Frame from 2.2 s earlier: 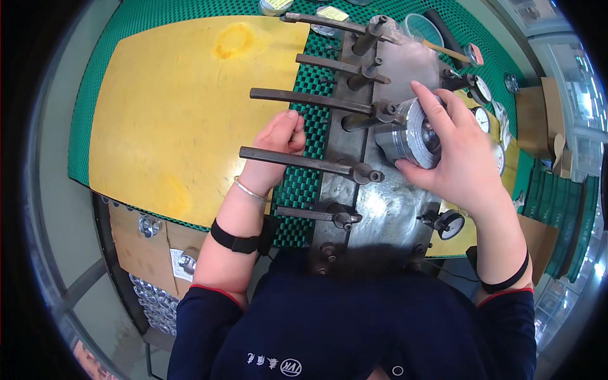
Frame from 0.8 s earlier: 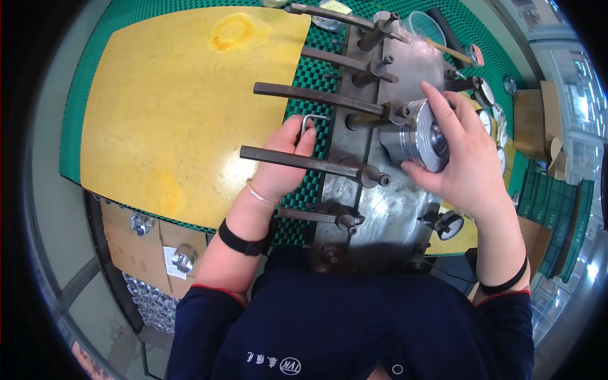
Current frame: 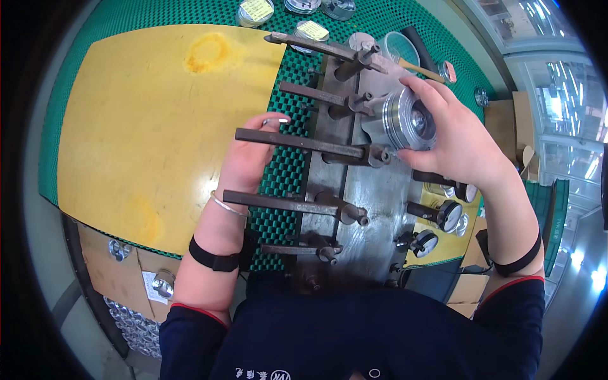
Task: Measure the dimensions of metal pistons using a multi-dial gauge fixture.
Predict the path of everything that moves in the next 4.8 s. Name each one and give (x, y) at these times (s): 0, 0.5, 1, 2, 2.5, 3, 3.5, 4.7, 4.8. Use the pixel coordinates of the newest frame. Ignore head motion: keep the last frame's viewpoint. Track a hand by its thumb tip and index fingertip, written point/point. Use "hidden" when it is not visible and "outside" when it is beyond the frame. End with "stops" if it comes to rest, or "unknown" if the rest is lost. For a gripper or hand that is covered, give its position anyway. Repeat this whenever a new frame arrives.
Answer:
silver L-shaped hex key: (275, 121) (295, 107) (297, 108) (285, 133) (286, 103) (279, 105) (254, 118) (256, 101) (258, 101)
left hand: (276, 122)/(289, 119) (284, 106)/(303, 103) (288, 107)/(305, 107) (298, 103)/(306, 115) (311, 105)/(309, 110) (305, 101)/(302, 111) (255, 88)/(274, 99) (221, 95)/(223, 79) (214, 98)/(222, 77)
right hand: (409, 153)/(410, 84) (412, 156)/(410, 81) (415, 116)/(400, 54) (357, 109)/(352, 97) (357, 107)/(353, 95) (362, 107)/(357, 95) stops

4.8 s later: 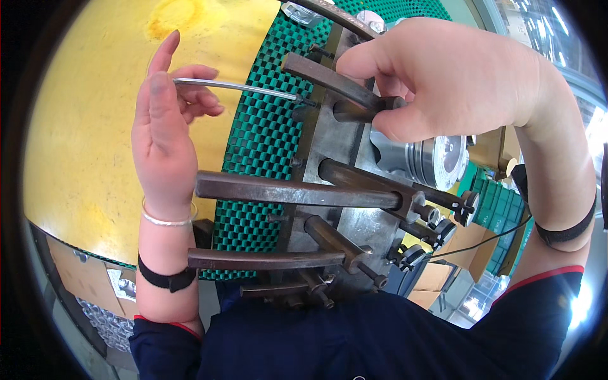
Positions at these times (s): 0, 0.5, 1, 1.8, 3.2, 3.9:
silver metal piston: (423, 160) (423, 160) (417, 141) (426, 165) stops
silver L-shaped hex key: (231, 85) (235, 81) (237, 77) (246, 92) (252, 80) (457, 304)
left hand: (167, 82)/(183, 49) (158, 87)/(190, 62) (160, 83)/(194, 59) (236, 89)/(238, 93) (249, 89)/(244, 84) (462, 311)/(506, 269)
right hand: (390, 125)/(380, 102) (408, 144)/(399, 81) (437, 187)/(446, 89) (496, 237)/(535, 175) (463, 259)/(487, 230) (455, 306)/(458, 303)

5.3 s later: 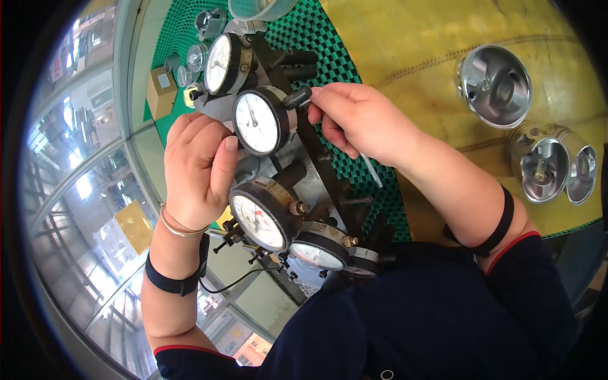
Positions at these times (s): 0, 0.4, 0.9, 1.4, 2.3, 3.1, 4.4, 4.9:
silver L-shaped hex key: (368, 165) (343, 136) (313, 102) (307, 99) hidden (343, 86) (340, 85) (336, 85)
left hand: (234, 138)/(226, 146) (230, 141)/(223, 148) (203, 146)/(208, 135) (168, 178)/(166, 155) (136, 176)/(125, 167) (150, 170)/(145, 158) (176, 155)/(159, 132) (179, 170)/(157, 125)
right hand: (313, 93)/(315, 125) (303, 106)/(318, 137) (301, 111)/(318, 117) (297, 107)/(311, 112) (350, 69)/(346, 99) (371, 74)/(357, 101) (392, 58)/(369, 86) (400, 58)/(373, 84)

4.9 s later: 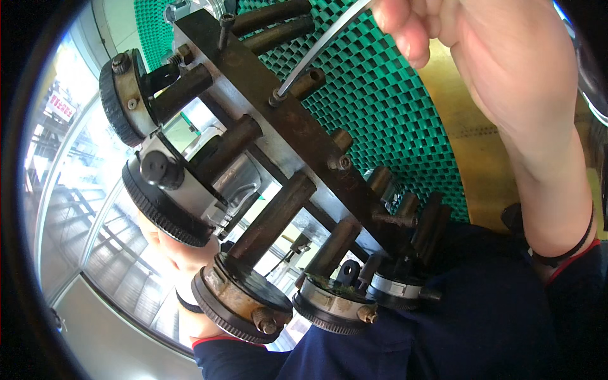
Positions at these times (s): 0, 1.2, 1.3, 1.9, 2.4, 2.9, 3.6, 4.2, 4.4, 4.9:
silver metal piston: (237, 182) (194, 203) (196, 201) (194, 199) (196, 198) (192, 154) (179, 135) hidden hidden hidden
silver L-shaped hex key: (321, 45) (351, 30) (346, 28) (294, 89) hidden hidden (373, 50) (347, 58) (317, 54) (394, 81)
left hand: (158, 227)/(132, 170) (231, 211)/(170, 169) (231, 210)/(170, 169) (233, 209)/(170, 167) (228, 209)/(168, 166) (208, 187)/(151, 138) (196, 126)/(169, 94) (198, 117)/(168, 92) stops
right hand: outside/(393, 27) outside outside (312, 88)/(308, 76) (298, 100)/(328, 86) (318, 93)/(343, 83) outside/(322, 23) outside/(283, 32) outside/(273, 36) (236, 17)/(305, 23)

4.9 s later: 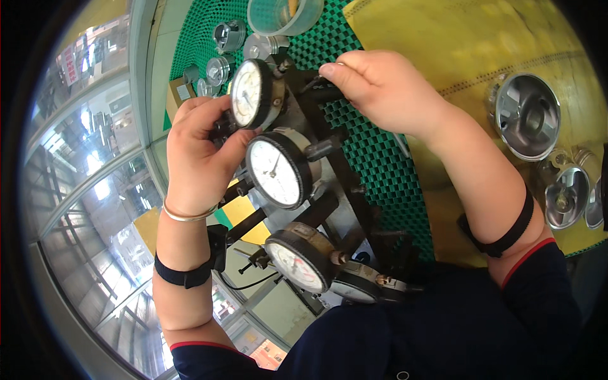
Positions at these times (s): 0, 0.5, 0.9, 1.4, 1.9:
silver metal piston: hidden hidden (210, 146) (211, 159) hidden
silver L-shaped hex key: (399, 142) (375, 117) (362, 104) (351, 96) (348, 94)
left hand: (252, 134)/(237, 103) (244, 135)/(230, 102) (237, 153)/(209, 101) (227, 168)/(207, 121) (180, 118)/(192, 121)
right hand: (320, 74)/(352, 94) (356, 62)/(364, 79) (334, 101)/(331, 105) (335, 99)/(329, 107) (332, 96)/(327, 102)

